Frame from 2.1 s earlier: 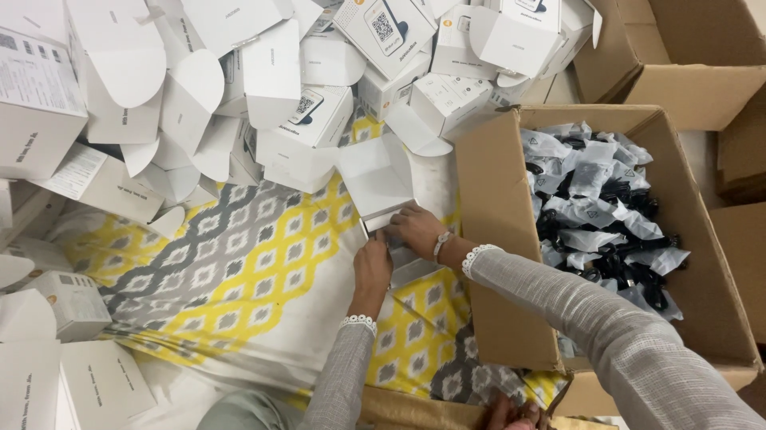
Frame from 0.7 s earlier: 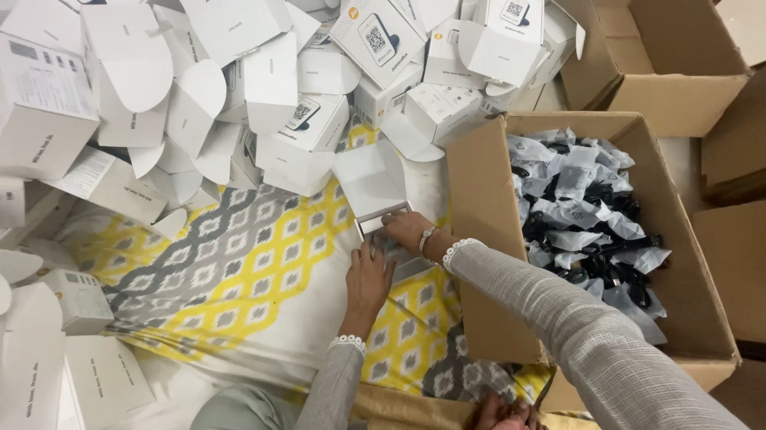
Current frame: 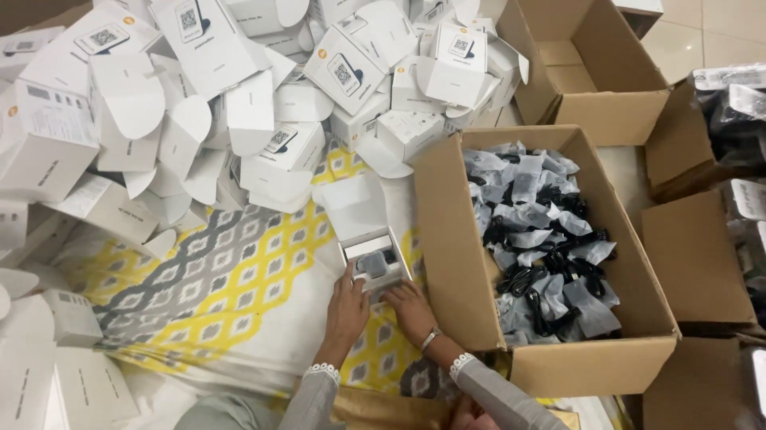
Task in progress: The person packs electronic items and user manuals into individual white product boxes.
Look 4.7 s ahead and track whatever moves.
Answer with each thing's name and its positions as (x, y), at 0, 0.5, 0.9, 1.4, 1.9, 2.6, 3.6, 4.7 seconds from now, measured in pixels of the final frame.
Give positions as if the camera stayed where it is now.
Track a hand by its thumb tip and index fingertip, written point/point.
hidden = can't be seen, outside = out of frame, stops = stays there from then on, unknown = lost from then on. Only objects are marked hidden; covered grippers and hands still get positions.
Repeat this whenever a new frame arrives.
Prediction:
white product box: (373, 260) (383, 295) (384, 294) (387, 293) (386, 292) (384, 290) (382, 292) (391, 296)
left hand: (367, 293)/(362, 283) (369, 297)/(364, 290) (368, 285)/(363, 280) (364, 275)/(356, 271) (362, 263)/(360, 268) (354, 249)/(332, 252) (344, 288)/(349, 258) (346, 270)/(353, 263)
right hand: (395, 305)/(383, 299) (411, 349)/(394, 332) (392, 341)/(393, 327) (393, 343)/(391, 322) (390, 343)/(388, 321) (390, 347)/(383, 313) (399, 341)/(384, 310) (434, 297)/(430, 285)

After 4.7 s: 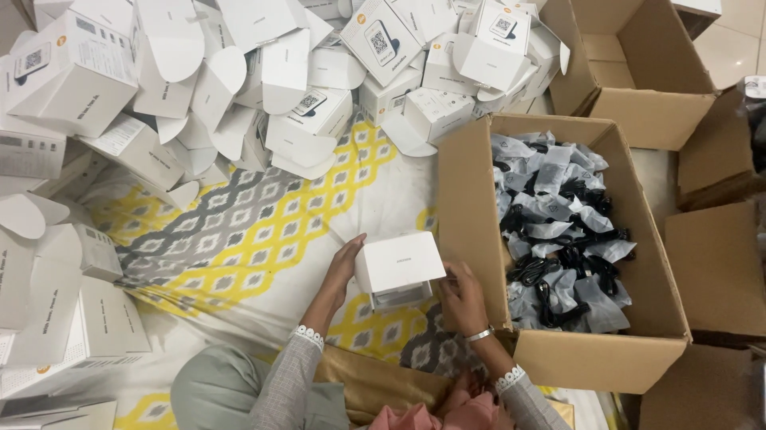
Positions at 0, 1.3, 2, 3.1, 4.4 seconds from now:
white product box: (400, 270) (406, 261) (422, 256) (336, 277) outside
left hand: (358, 241)/(365, 236) (376, 260)/(368, 252) (403, 182)/(398, 181) (337, 273)/(311, 255) (123, 397)/(76, 389)
right hand: (442, 277)/(439, 265) (444, 255)/(431, 247) (473, 202)/(466, 184) (365, 287)/(368, 218) (160, 370)/(90, 363)

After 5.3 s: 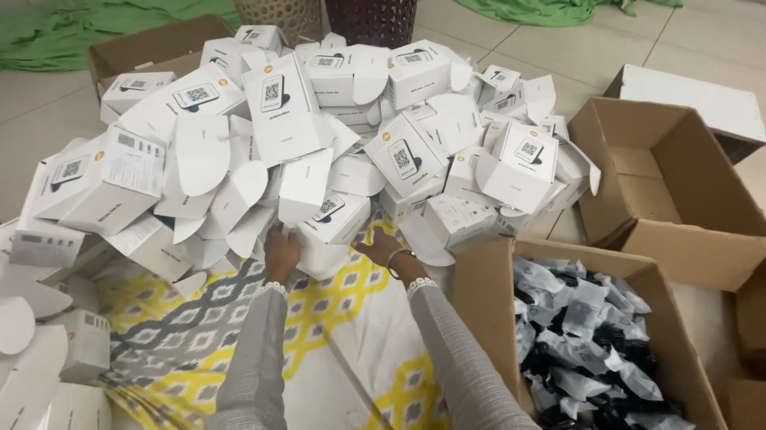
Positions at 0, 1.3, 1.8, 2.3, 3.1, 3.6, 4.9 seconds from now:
white product box: hidden (401, 367) (396, 361) (388, 359) (383, 365) (376, 377) (389, 369)
left hand: (293, 230)/(277, 229) (353, 383)/(374, 402) (318, 306)/(350, 298) (400, 377)/(396, 343) (377, 403)/(391, 385) (418, 376)/(417, 354) (420, 346)/(427, 329)
right hand: (351, 248)/(375, 230) (418, 390)/(436, 409) (417, 423)/(419, 399) outside/(404, 420) outside/(400, 427) (467, 403)/(463, 387) (556, 367)/(558, 365)

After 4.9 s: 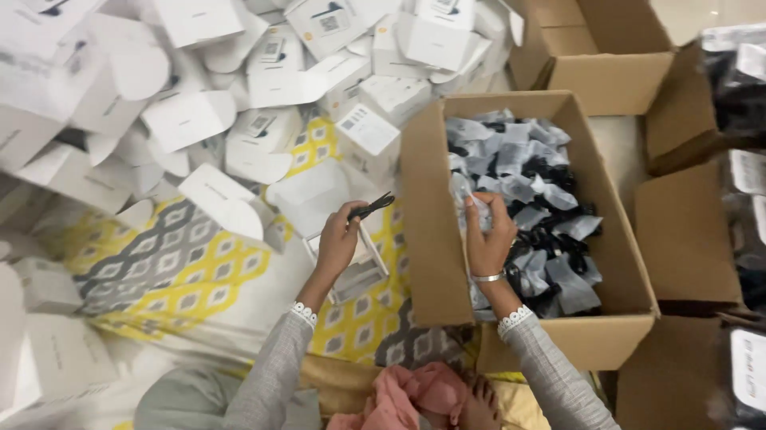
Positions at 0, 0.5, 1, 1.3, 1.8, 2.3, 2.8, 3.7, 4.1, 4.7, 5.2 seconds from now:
coiled black cable: (370, 208) (338, 260) (324, 273) hidden hidden hidden hidden hidden hidden hidden hidden
power adapter in plastic wrap: (475, 211) (362, 246) (358, 265) (355, 282) (355, 294) (350, 262) (344, 265) (340, 257) stops
left hand: (359, 221)/(364, 206) (344, 271)/(325, 234) (363, 269)/(364, 259) (344, 261)/(356, 268) (347, 276)/(336, 251) (337, 279)/(337, 245) (328, 282)/(323, 258) (326, 276)/(326, 260) (324, 271)/(327, 261) (324, 268)/(328, 265) (325, 275)/(327, 259)
right hand: (469, 201)/(472, 200) (367, 244)/(366, 237) (380, 257)/(383, 242) (350, 307)/(345, 263) (359, 318)/(342, 283) (354, 277)/(343, 247) (352, 277)/(336, 256) (343, 268)/(338, 247) (343, 265)/(338, 250) (345, 263)/(342, 254) (350, 255)/(339, 253)

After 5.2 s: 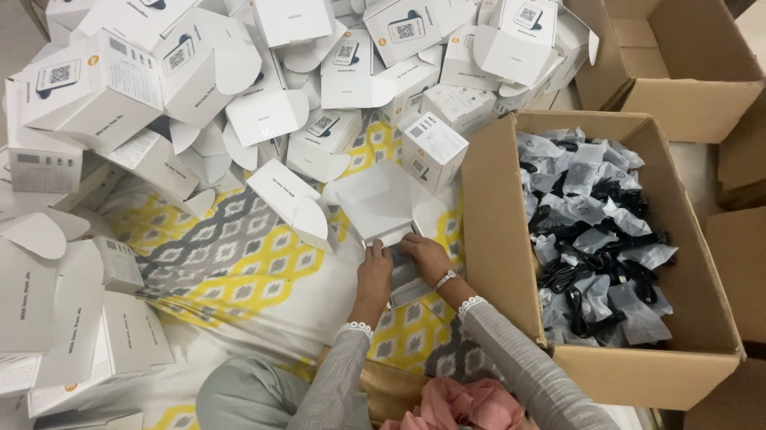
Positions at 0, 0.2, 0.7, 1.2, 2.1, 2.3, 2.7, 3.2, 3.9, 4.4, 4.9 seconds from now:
left hand: (381, 271)/(386, 256) (384, 267)/(391, 254) (396, 267)/(392, 254) (400, 264)/(392, 254) (399, 277)/(384, 233) (397, 274)/(384, 233) (388, 267)/(383, 244) (347, 222)/(338, 228) (335, 237)/(354, 225) (355, 236)/(366, 230) (358, 234)/(370, 228)
right hand: (412, 254)/(402, 251) (411, 254)/(399, 249) (411, 255)/(400, 252) (423, 286)/(418, 275) (403, 251)/(408, 241) (402, 263)/(408, 250) (413, 268)/(407, 237) (411, 270)/(405, 238) (406, 271)/(413, 243) (430, 279)/(429, 268) (430, 277)/(428, 264)

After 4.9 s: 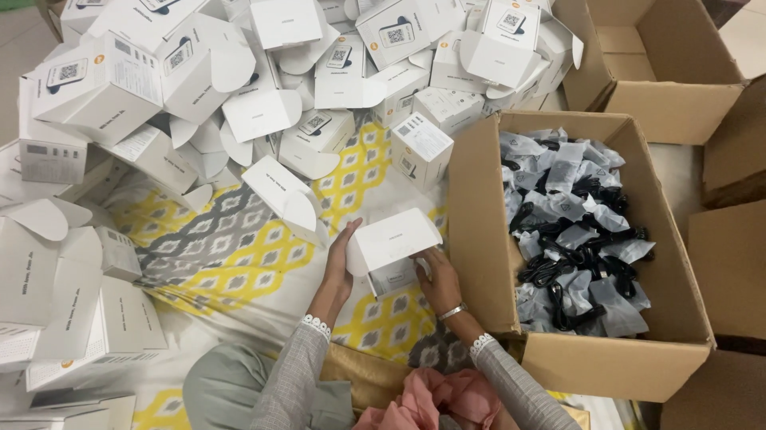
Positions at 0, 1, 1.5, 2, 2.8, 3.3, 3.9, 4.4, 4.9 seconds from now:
white product box: (394, 253) (398, 272) (397, 258) (404, 247) (400, 235) (372, 274) outside outside outside
left hand: (349, 225)/(362, 221) (376, 268)/(365, 262) (370, 269)/(368, 272) (366, 247)/(387, 242) (381, 244)/(365, 228) (384, 294)/(340, 251) outside outside (202, 331)/(177, 306)
right hand: (418, 267)/(416, 254) (439, 278)/(436, 256) (440, 263)/(435, 262) (448, 232)/(446, 253) (431, 237)/(440, 229) (408, 279)/(407, 231) outside outside (224, 327)/(206, 303)

